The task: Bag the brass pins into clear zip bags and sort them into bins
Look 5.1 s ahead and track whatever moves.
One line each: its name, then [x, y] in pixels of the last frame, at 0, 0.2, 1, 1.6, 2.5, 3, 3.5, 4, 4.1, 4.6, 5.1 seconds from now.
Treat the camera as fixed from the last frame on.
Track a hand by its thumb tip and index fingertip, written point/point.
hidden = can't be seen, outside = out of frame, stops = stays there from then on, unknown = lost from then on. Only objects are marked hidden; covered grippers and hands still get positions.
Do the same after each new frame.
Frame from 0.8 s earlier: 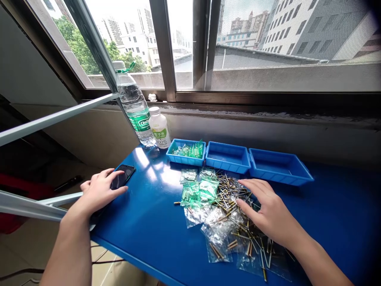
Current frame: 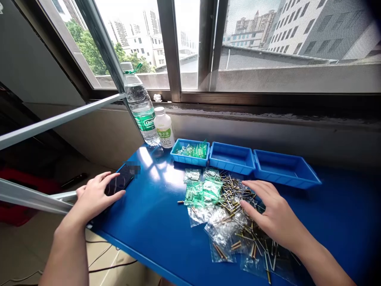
small metal pin: hidden hidden hidden hidden hidden hidden [244, 196] [238, 194] [239, 194] [239, 190] [244, 192]
left hand: [121, 186]/[119, 174] [123, 187]/[121, 176] [117, 192]/[119, 187] [211, 178]/[206, 183] [220, 198]/[221, 187] [222, 197]/[222, 188] [237, 204]/[238, 191] [236, 200]/[231, 196] [236, 200]/[232, 195] [232, 193]/[232, 194] [237, 193]/[233, 194]
right hand: [242, 199]/[241, 183] [243, 200]/[241, 183] [243, 200]/[241, 183] [242, 198]/[241, 183] [238, 204]/[235, 196] [240, 199]/[240, 202] [247, 195]/[245, 193] [240, 196]/[237, 193] [242, 196]/[238, 192] [242, 193]/[239, 193] [246, 195]/[244, 196]

